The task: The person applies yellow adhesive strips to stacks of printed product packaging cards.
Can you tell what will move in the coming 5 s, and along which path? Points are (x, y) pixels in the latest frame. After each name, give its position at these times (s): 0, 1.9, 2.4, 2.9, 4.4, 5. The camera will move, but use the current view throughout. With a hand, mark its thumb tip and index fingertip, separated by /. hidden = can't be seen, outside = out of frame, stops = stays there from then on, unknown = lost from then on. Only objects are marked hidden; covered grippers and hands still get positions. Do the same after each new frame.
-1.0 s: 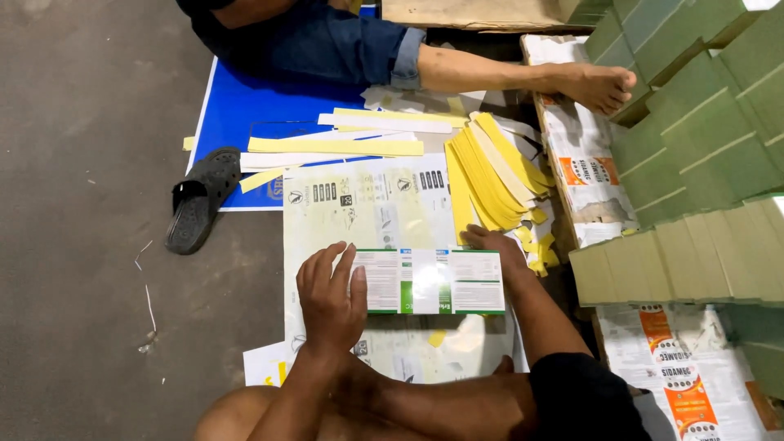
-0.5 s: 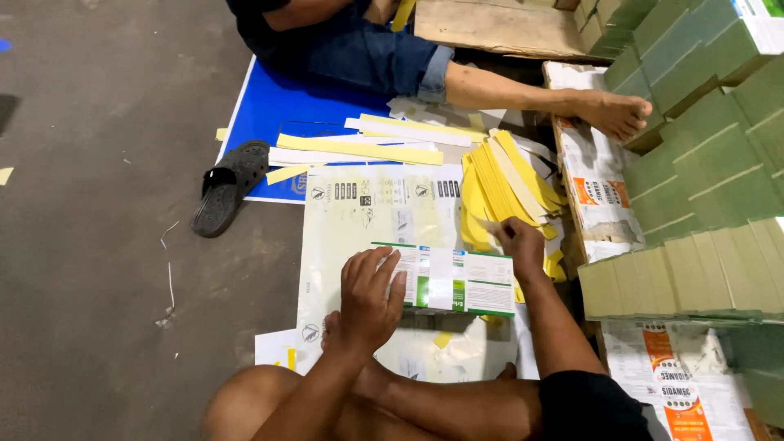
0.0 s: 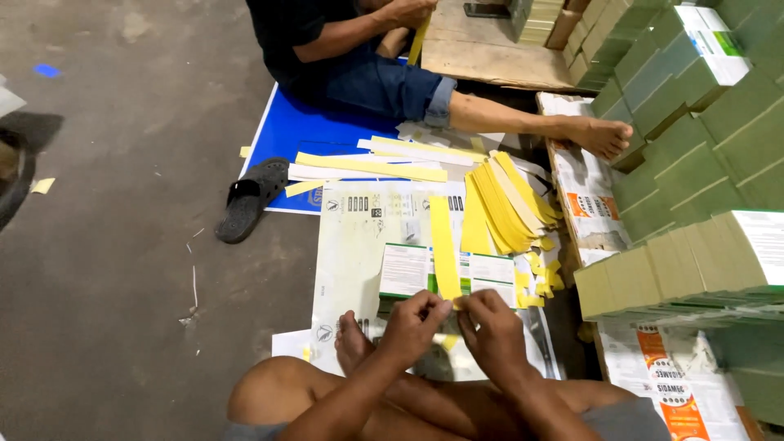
yellow adhesive strip: (443, 247) hidden hidden hidden (436, 237) (417, 245)

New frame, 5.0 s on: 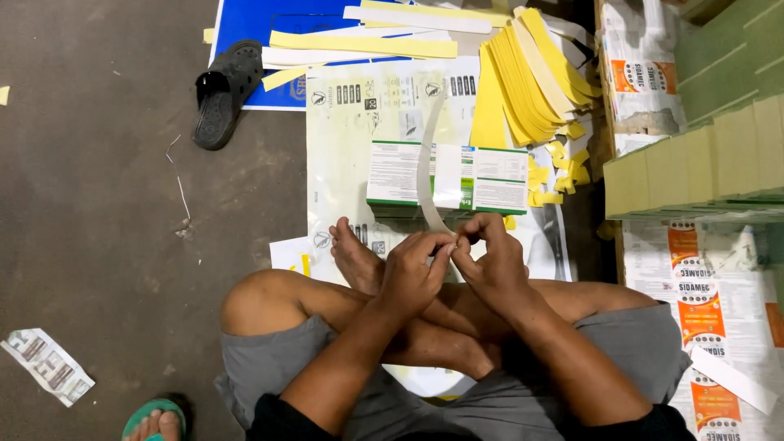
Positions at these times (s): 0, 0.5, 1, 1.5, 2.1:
yellow adhesive strip: (425, 159) (428, 157) (431, 175) (408, 146) (453, 143)
left hand: (451, 246)/(451, 238) (444, 240)/(441, 234) (443, 242)/(442, 239) (438, 228)/(443, 234) (441, 225)/(444, 234)
right hand: (455, 239)/(470, 224) (453, 240)/(470, 228) (458, 235)/(454, 223) (449, 243)/(450, 233) (603, 187)/(585, 192)

